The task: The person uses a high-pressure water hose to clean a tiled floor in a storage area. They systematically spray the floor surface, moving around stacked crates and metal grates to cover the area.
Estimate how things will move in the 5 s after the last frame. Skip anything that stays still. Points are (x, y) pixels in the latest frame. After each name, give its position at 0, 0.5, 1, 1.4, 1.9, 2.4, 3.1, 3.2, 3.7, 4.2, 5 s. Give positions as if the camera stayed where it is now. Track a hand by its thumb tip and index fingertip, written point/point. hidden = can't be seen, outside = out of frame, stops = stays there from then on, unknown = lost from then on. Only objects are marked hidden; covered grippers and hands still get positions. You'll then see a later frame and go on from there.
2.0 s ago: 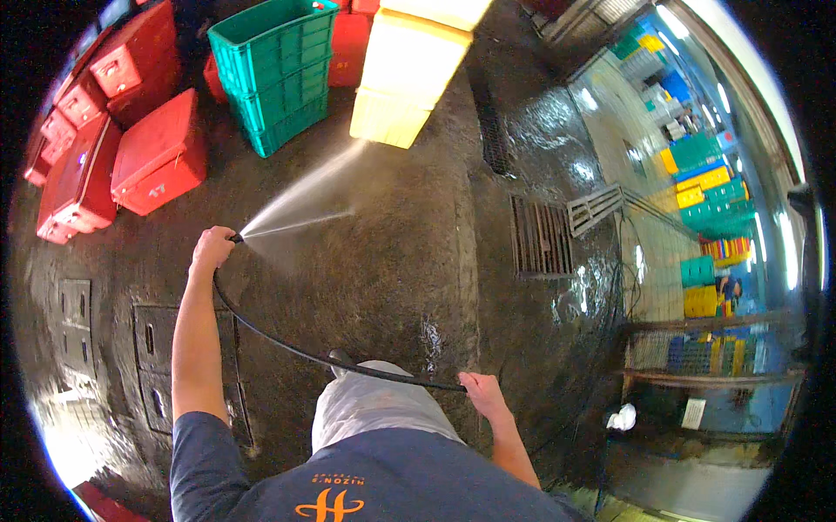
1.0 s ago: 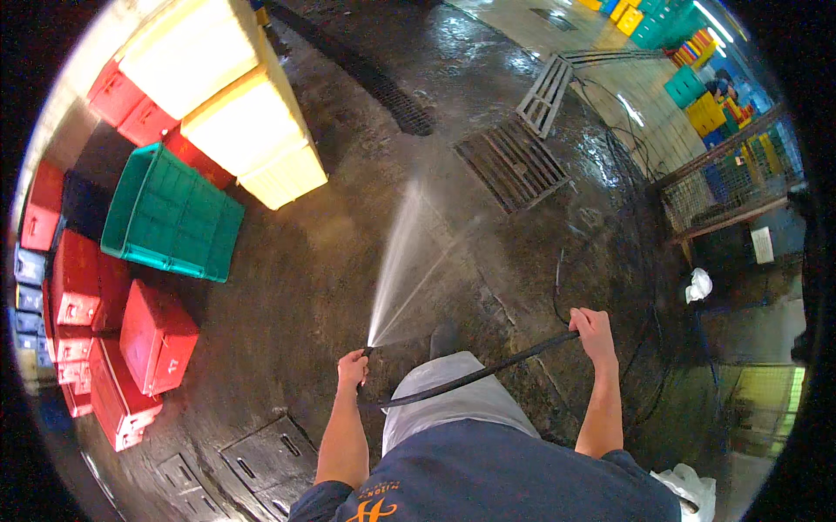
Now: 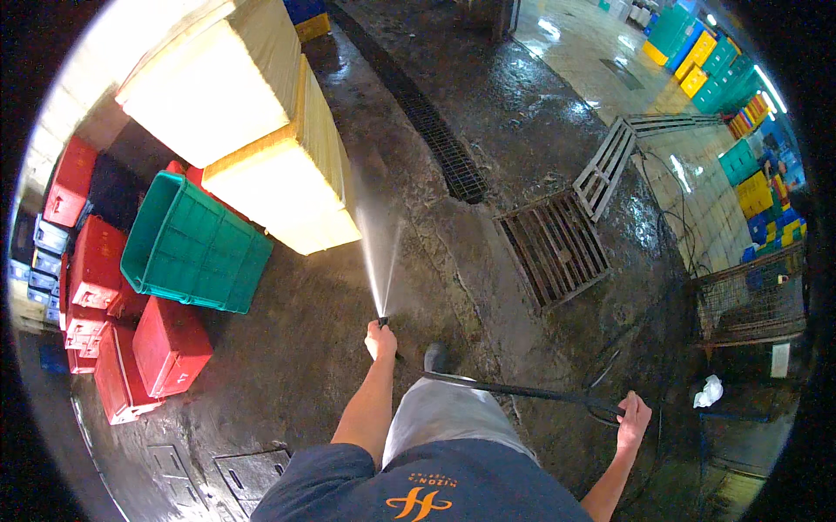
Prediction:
black water hose with nozzle: (503, 389) (534, 386) (602, 398) (635, 399) (659, 388) (671, 409) (693, 366) (695, 356) (710, 328) (719, 308) (731, 289)
left hand: (385, 328)/(377, 324) (442, 328)/(439, 324) (520, 362)/(514, 361) (559, 369)/(551, 370) (591, 355)/(584, 355) (619, 370)/(611, 366) (632, 332)/(625, 330) (632, 323)/(625, 322) (655, 314)/(649, 316) (665, 301)/(660, 304) (684, 273)/(679, 275)
right hand: (632, 392)/(621, 406) (646, 376)/(634, 389) (695, 389)/(684, 400) (720, 390)/(709, 400) (727, 394)/(718, 403) (729, 389)/(721, 399) (747, 348)/(740, 358) (748, 338)/(743, 348) (759, 294)/(754, 303) (756, 278)/(752, 288) (761, 255)/(758, 263)

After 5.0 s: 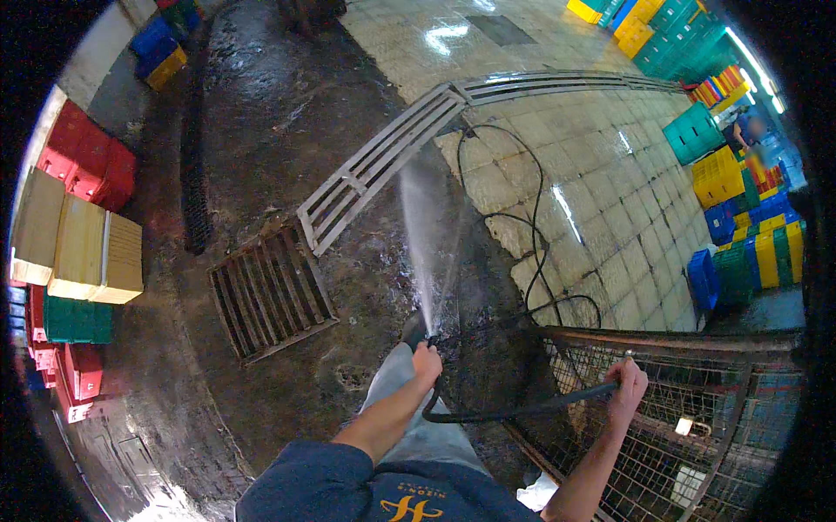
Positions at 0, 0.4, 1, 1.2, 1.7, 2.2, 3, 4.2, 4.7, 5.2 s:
black water hose with nozzle: (509, 412) (542, 350) (498, 240) (466, 221) (441, 209) (394, 210) (282, 221) (240, 246) (260, 243) (278, 221)
left hand: (432, 346)/(426, 345) (457, 303)/(452, 302) (381, 267)/(380, 269) (344, 267)/(340, 267) (334, 292)/(328, 295) (319, 306)/(315, 308) (232, 324)/(228, 324) (205, 298)/(204, 297) (240, 293)/(241, 291) (232, 269)/(234, 267)
right hand: (627, 362)/(611, 378) (640, 266)/(626, 286) (605, 161)/(601, 179) (573, 142)/(574, 158) (506, 109)/(515, 128) (436, 95)/(451, 110) (304, 108)/(318, 118) (265, 132)/(275, 143) (280, 129)/(289, 144) (338, 118)/(343, 139)

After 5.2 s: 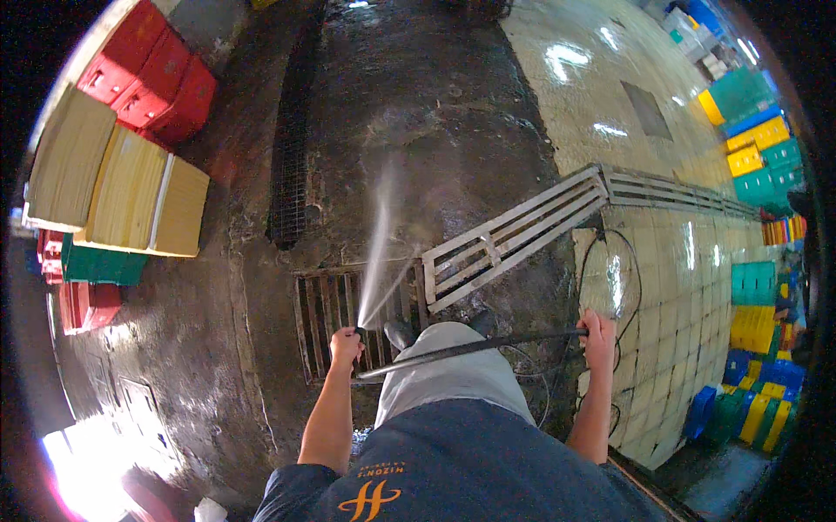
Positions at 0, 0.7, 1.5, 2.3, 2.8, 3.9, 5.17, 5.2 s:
black water hose with nozzle: (464, 348) (531, 353) (565, 310) (630, 297) (657, 294) (674, 206) (705, 226) (705, 225)
left hand: (359, 335)/(358, 327) (430, 300)/(428, 292) (451, 272)/(446, 270) (546, 258)/(541, 254) (593, 250)/(587, 243) (595, 211)/(590, 210) (656, 218)/(652, 217) (656, 216)/(652, 214)
right hand: (589, 311)/(580, 330) (645, 336)/(635, 350) (671, 304)/(660, 317) (710, 280)/(702, 290) (717, 287)/(710, 294) (729, 178)/(725, 188) (738, 191)/(736, 199) (739, 191)/(736, 199)

